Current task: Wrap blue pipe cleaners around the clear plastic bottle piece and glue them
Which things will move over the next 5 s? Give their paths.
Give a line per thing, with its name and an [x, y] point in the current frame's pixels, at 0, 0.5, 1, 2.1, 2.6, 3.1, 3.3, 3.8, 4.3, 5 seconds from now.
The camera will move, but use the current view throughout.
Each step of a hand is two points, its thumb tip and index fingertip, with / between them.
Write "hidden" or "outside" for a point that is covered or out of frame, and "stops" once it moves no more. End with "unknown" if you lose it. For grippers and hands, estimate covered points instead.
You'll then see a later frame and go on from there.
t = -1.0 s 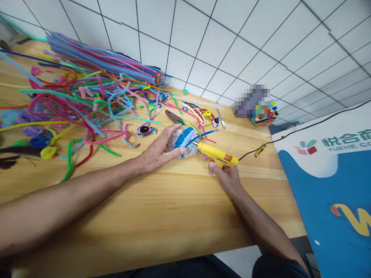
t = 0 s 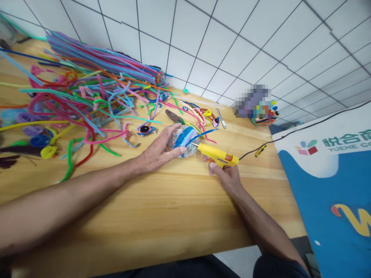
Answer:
yellow hot glue gun: [219, 155] [219, 155] [217, 156] [242, 133] stops
right hand: [208, 162]/[204, 160] [208, 161]/[205, 159] [206, 163]/[204, 162] [236, 136]/[237, 137] [237, 137]/[237, 137] [204, 184]/[205, 152] [172, 226]/[167, 179] [179, 191]/[169, 196] [179, 194]/[183, 209] [179, 192]/[184, 209]

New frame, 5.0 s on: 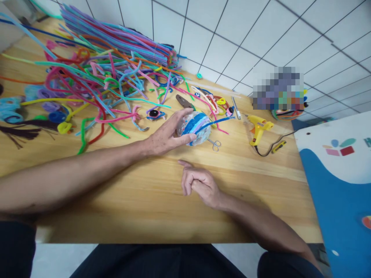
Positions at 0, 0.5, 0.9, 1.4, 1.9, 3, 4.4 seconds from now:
right hand: [186, 179]/[189, 196] [186, 179]/[190, 196] [194, 170]/[204, 186] [189, 178]/[198, 187] [210, 155]/[213, 157] [202, 131]/[209, 130] [199, 137]/[207, 124]

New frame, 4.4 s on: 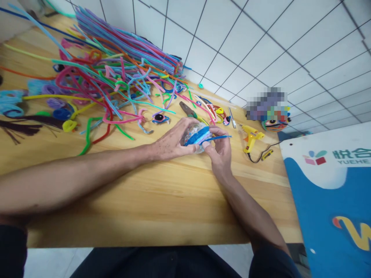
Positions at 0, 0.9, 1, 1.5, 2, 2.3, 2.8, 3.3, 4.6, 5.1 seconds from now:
right hand: [203, 142]/[210, 132] [205, 140]/[211, 132] [206, 139]/[211, 131] [206, 140]/[211, 130] [205, 139]/[210, 130] [208, 139]/[210, 130] [202, 140]/[210, 130] [204, 140]/[210, 130] [221, 133]/[218, 144] [204, 140]/[213, 131]

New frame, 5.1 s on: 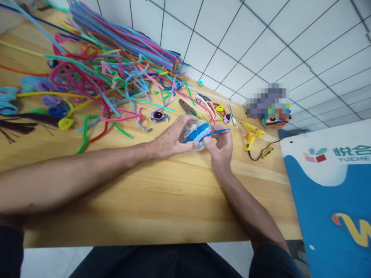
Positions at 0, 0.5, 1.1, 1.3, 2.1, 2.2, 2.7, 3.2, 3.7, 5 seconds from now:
right hand: [203, 138]/[213, 129] [211, 137]/[214, 131] [223, 131]/[217, 142] [220, 134]/[213, 141] [206, 140]/[204, 141] [205, 139]/[204, 141] [204, 140]/[210, 140] [204, 142]/[213, 133] [203, 141]/[212, 133] [204, 143]/[210, 131]

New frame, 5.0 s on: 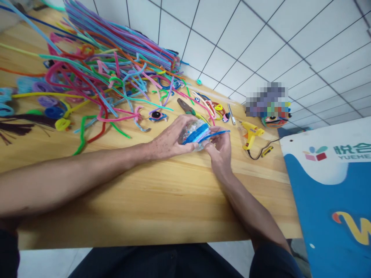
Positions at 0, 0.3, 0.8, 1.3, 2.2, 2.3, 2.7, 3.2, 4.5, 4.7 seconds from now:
left hand: [195, 147]/[200, 123] [195, 147]/[201, 124] [196, 147]/[200, 123] [196, 148]/[199, 122] [196, 146]/[202, 123] [196, 147]/[201, 123] [195, 146]/[201, 116] [196, 146]/[200, 121] [193, 138]/[191, 114] [193, 138]/[191, 114]
right hand: [202, 142]/[209, 131] [201, 142]/[209, 130] [202, 142]/[210, 130] [205, 136]/[208, 134] [203, 137]/[207, 134] [203, 137]/[207, 135] [203, 137]/[208, 133] [202, 137]/[207, 133] [178, 182]/[176, 179] [156, 217]/[152, 182]

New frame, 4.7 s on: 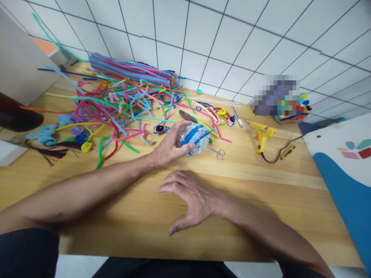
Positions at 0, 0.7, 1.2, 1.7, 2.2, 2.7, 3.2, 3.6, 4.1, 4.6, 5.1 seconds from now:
left hand: [194, 146]/[191, 123] [194, 146]/[191, 124] [195, 147]/[191, 124] [194, 147]/[190, 124] [195, 147]/[193, 124] [195, 148]/[193, 125] [196, 149]/[193, 125] [196, 154]/[197, 128] stops
right hand: [163, 229]/[157, 192] [169, 204]/[161, 201] [169, 205]/[160, 200] [169, 204]/[160, 199] [162, 224]/[160, 199] [162, 221]/[160, 200] [210, 146]/[212, 145] [204, 142]/[207, 141] [202, 141]/[205, 142] [202, 143]/[206, 141] [202, 144]/[206, 143]

